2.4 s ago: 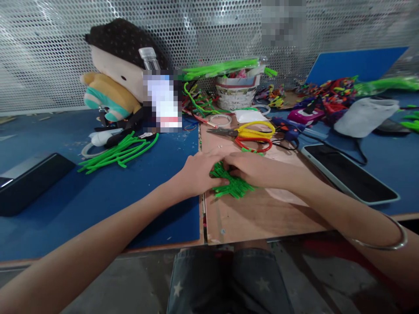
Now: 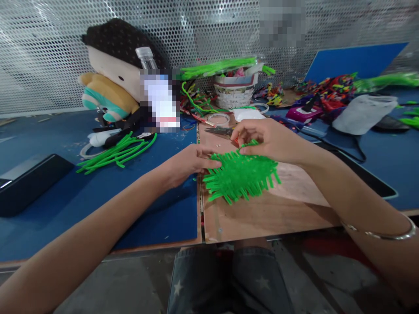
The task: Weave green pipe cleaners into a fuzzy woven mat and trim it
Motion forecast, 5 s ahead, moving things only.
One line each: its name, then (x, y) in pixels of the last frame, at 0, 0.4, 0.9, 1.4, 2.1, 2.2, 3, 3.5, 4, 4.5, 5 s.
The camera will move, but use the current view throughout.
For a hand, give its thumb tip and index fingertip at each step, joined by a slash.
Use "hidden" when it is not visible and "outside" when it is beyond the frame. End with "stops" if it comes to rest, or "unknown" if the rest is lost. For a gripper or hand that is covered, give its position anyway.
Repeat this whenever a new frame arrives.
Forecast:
green woven pipe cleaner mat: (240, 174) (238, 171) (235, 161) (235, 159) (221, 173) (220, 174) (217, 180) (218, 178) (213, 184) stops
left hand: (225, 166)/(227, 161) (223, 160)/(226, 162) (223, 150)/(221, 150) (216, 148)/(219, 144) (218, 162)/(223, 164) (217, 161)/(223, 162) (217, 167)/(224, 169) (214, 168)/(223, 164) (218, 167)/(218, 169) stops
right hand: (237, 153)/(233, 144) (239, 149)/(233, 141) (240, 142)/(230, 128) (241, 140)/(234, 125) (231, 146)/(225, 147) (229, 149)/(227, 157) (223, 165)/(219, 168) (223, 167)/(220, 156) (220, 171)/(217, 168) (217, 171)/(213, 166) (217, 171)/(213, 165)

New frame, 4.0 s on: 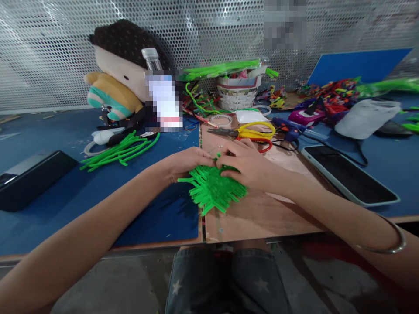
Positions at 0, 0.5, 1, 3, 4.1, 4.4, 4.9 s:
green woven pipe cleaner mat: (215, 184) (214, 185) (213, 186) (228, 184) stops
right hand: (222, 171)/(219, 169) (219, 172)/(215, 166) (218, 171)/(214, 165) (226, 160)/(234, 163) (233, 163)/(231, 159) (227, 160)/(231, 156) (221, 156)/(230, 156)

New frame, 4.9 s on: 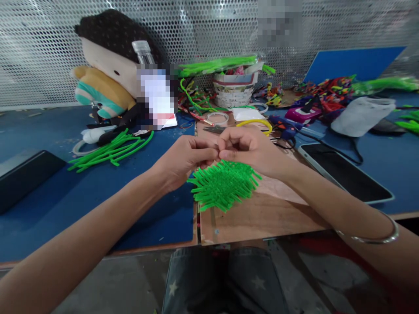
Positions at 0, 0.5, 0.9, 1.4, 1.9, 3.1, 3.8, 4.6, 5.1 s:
left hand: (224, 156)/(217, 160) (225, 157)/(218, 164) (222, 158)/(215, 164) (226, 157)/(221, 159) (222, 155)/(220, 161) (221, 179)/(225, 173) stops
right hand: (216, 155)/(225, 155) (217, 158)/(225, 155) (216, 158)/(224, 156) (218, 157)/(224, 155) (217, 152)/(223, 153) (234, 169)/(226, 169) (243, 172)/(231, 166) (242, 171)/(234, 173) (242, 171)/(236, 168)

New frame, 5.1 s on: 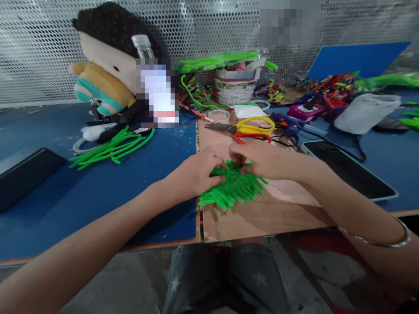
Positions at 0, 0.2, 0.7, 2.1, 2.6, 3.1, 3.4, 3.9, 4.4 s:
green woven pipe cleaner mat: (231, 184) (231, 184) (231, 185) (232, 183) (232, 181) (232, 166) (230, 165) (224, 170) (223, 173)
left hand: (223, 178)/(224, 171) (223, 178)/(224, 171) (223, 178)/(225, 171) (224, 178)/(224, 171) (225, 178)/(227, 162) (217, 167)/(224, 146) (217, 166)/(224, 148) (217, 169)/(224, 153) (219, 170)/(225, 152)
right hand: (245, 168)/(239, 165) (246, 168)/(238, 167) (247, 169)/(239, 167) (252, 164)/(242, 164) (250, 155)/(245, 156) (243, 135)/(253, 131) (241, 142)/(247, 130) (237, 158)/(229, 155) (236, 162)/(225, 160)

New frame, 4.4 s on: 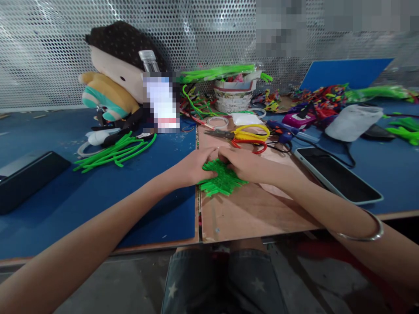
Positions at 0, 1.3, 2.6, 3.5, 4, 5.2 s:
green woven pipe cleaner mat: (221, 176) (221, 177) (229, 173) (231, 151) (230, 148) (226, 146)
left hand: (217, 174)/(223, 157) (216, 174)/(221, 161) (216, 171)/(220, 143) (214, 154)/(218, 141) (212, 151)/(209, 136) (205, 140)/(202, 146)
right hand: (233, 166)/(223, 164) (231, 166)/(222, 170) (235, 153)/(234, 138) (245, 133)/(250, 121) (246, 132)/(251, 120) (239, 142)/(242, 125)

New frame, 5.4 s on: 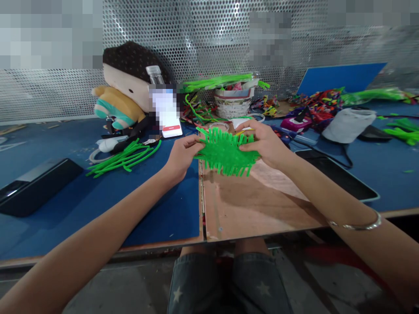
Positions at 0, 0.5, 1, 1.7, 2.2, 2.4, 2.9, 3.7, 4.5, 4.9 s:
green woven pipe cleaner mat: (227, 152) (227, 152) (225, 153) (235, 131) (226, 143) (224, 146) (221, 172) (216, 175) (213, 176) (213, 177)
left hand: (207, 145)/(206, 148) (215, 155)/(214, 149) (222, 157)/(221, 151) (224, 149)/(232, 137) (216, 146)/(211, 138) (215, 145)/(211, 138) (221, 172)/(229, 162) (222, 163)/(223, 166) (222, 158)/(222, 163) (222, 158)/(224, 162)
right hand: (238, 149)/(239, 133) (237, 149)/(237, 133) (236, 147)/(225, 144) (229, 145)/(238, 122) (235, 144)/(236, 127) (241, 141)/(241, 124) (239, 158)/(235, 130) (229, 160)/(220, 156) (225, 160)/(219, 163) (224, 161)/(221, 166)

